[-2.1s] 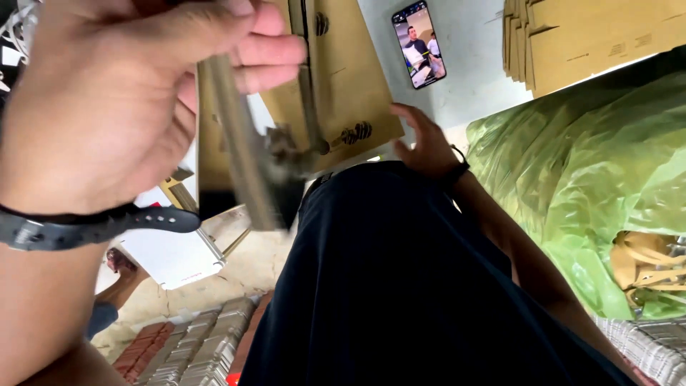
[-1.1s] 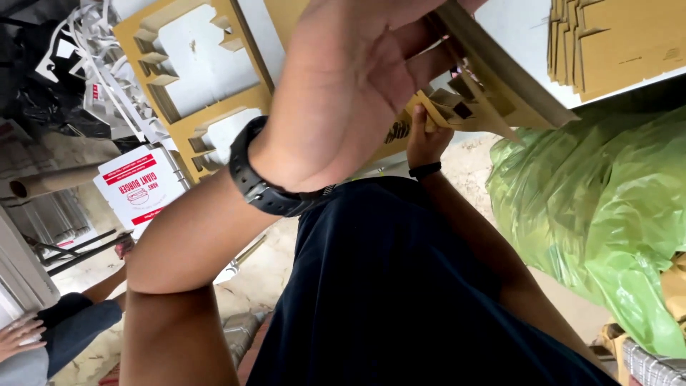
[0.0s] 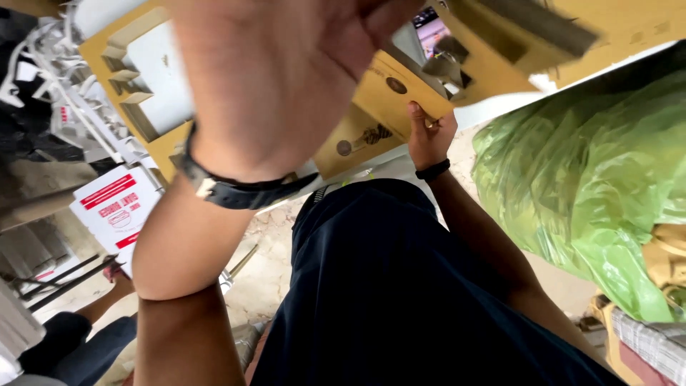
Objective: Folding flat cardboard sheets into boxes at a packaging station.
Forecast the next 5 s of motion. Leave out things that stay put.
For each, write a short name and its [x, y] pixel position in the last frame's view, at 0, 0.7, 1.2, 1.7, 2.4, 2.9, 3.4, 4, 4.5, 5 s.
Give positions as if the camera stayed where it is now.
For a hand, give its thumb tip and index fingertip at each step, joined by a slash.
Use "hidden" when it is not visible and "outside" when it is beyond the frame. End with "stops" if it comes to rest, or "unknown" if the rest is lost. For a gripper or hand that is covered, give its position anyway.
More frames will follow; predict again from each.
brown die-cut printed cardboard sheet bundle: [434, 59] [343, 78] [342, 87] [346, 90] [344, 92] [343, 96] [347, 96] stops
left hand: [348, 0]/outside outside [315, 151]/[292, 143] [315, 154]/[306, 145] [311, 156]/[313, 144] [322, 161]/[302, 156] [333, 191]/[321, 185] [333, 193]/[316, 175] [314, 142]/[299, 140] [318, 140]/[321, 146]
right hand: [416, 102]/[418, 97] [384, 86]/[385, 82] [383, 87]/[384, 80] [382, 80]/[391, 77] [401, 81]/[401, 79] [413, 153]/[425, 113] [419, 154]/[407, 121] [420, 154]/[409, 120] [417, 110]/[425, 92] [417, 109]/[421, 97]

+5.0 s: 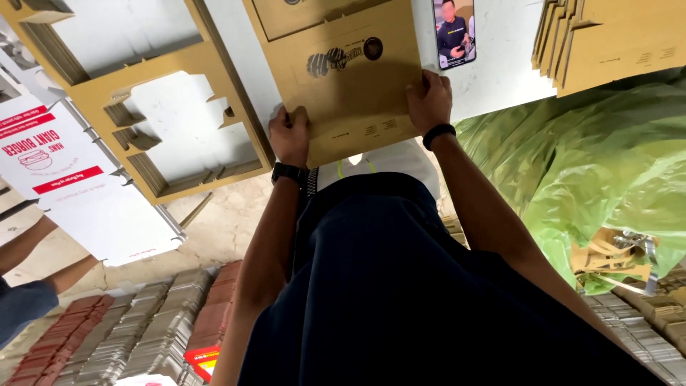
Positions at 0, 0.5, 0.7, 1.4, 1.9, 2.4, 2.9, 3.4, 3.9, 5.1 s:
brown die-cut printed cardboard sheet bundle: [341, 57] [345, 61] [347, 62] [340, 61] [340, 51] [340, 53] [344, 53] [335, 44] [342, 69] [347, 76]
left hand: [300, 112]/[303, 119] [303, 128]/[286, 122] [305, 124]/[290, 121] [306, 132]/[290, 131] [309, 141]/[295, 143] [308, 148]/[289, 146] [314, 154]/[311, 158] [315, 159]/[315, 162] [310, 168]/[323, 160] [387, 154]/[373, 151]
right hand: [413, 90]/[419, 76] [411, 94]/[421, 81] [406, 94]/[416, 79] [293, 137]/[315, 141] [321, 135]/[333, 144] [321, 135]/[326, 144] [323, 133]/[331, 140] [320, 135]/[326, 143] [328, 151]/[352, 158] [342, 153]/[374, 155]

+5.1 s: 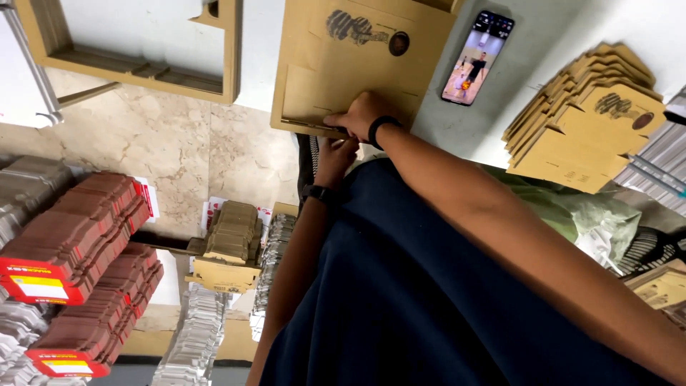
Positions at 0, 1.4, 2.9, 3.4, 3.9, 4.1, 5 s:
brown die-cut printed cardboard sheet bundle: [362, 43] [357, 41] [365, 36] [354, 46] [364, 24] [365, 24] [368, 4]
left hand: [355, 142]/[343, 132] [359, 137]/[356, 135] [427, 204]/[410, 197] unknown
right hand: [322, 120]/[353, 139] [344, 119]/[372, 132] [344, 118]/[371, 132] [320, 124]/[347, 135] [343, 115]/[370, 130] [345, 117]/[365, 129] [403, 124]/[406, 125]

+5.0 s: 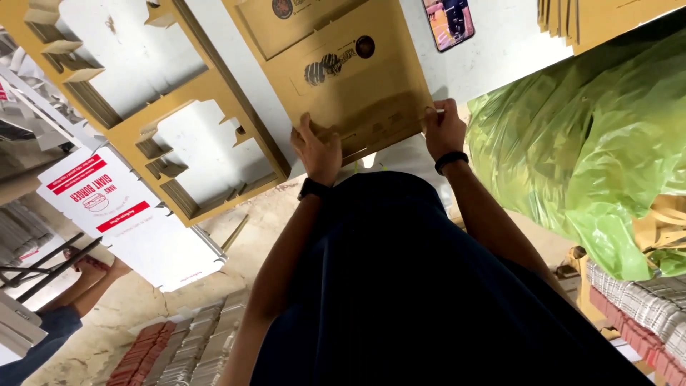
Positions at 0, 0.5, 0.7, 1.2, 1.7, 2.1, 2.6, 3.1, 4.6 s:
left hand: [334, 136]/[304, 112] [324, 139]/[305, 117] [317, 143]/[303, 121] [342, 126]/[321, 84] [352, 125]/[327, 80] [402, 128]/[415, 67] [390, 126]/[408, 64] [378, 119]/[407, 64] [336, 103]/[318, 76]
right hand: [428, 110]/[433, 108] [429, 121]/[432, 112] [429, 121]/[432, 113] [431, 111]/[428, 119] [430, 110]/[423, 123] [428, 114]/[419, 141] [426, 118]/[422, 146] [428, 115]/[424, 142] [427, 130]/[434, 144]

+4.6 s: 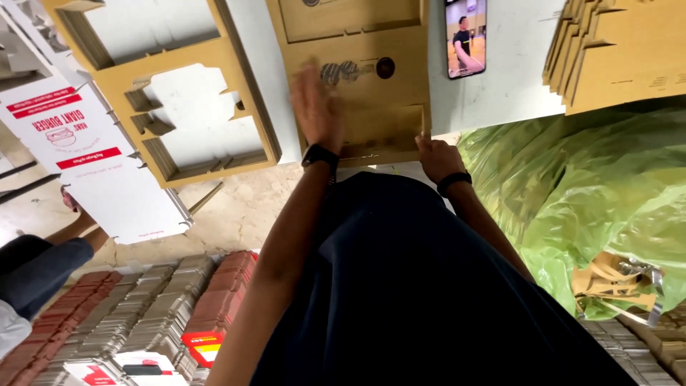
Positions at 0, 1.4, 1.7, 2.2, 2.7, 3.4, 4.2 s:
left hand: [340, 98]/[329, 68] [308, 77]/[299, 80] [305, 76]/[297, 88] [311, 84]/[299, 94] [300, 104]/[289, 86] [304, 110]/[296, 108] [320, 126]/[302, 113]
right hand: [419, 146]/[423, 160] [314, 84]/[325, 104] [310, 79]/[323, 96] [322, 86]/[327, 101] [316, 84]/[326, 105] [296, 102]/[317, 111] [327, 122]/[339, 129]

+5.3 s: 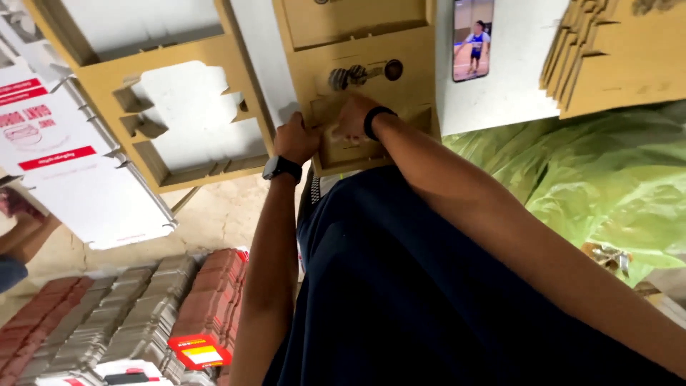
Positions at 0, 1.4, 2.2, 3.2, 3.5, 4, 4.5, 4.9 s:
left hand: [319, 130]/[306, 128] [311, 126]/[315, 138] [313, 113]/[306, 123] [321, 110]/[307, 111] [312, 105]/[291, 106] [319, 102]/[299, 88] [342, 97]/[327, 70] [307, 103]/[290, 95]
right hand: [327, 127]/[344, 133] [304, 115]/[341, 123] [321, 129]/[343, 139] [343, 127]/[347, 129] [339, 124]/[350, 133] [320, 84]/[331, 107] [346, 97]/[346, 102] [355, 98]/[364, 119]

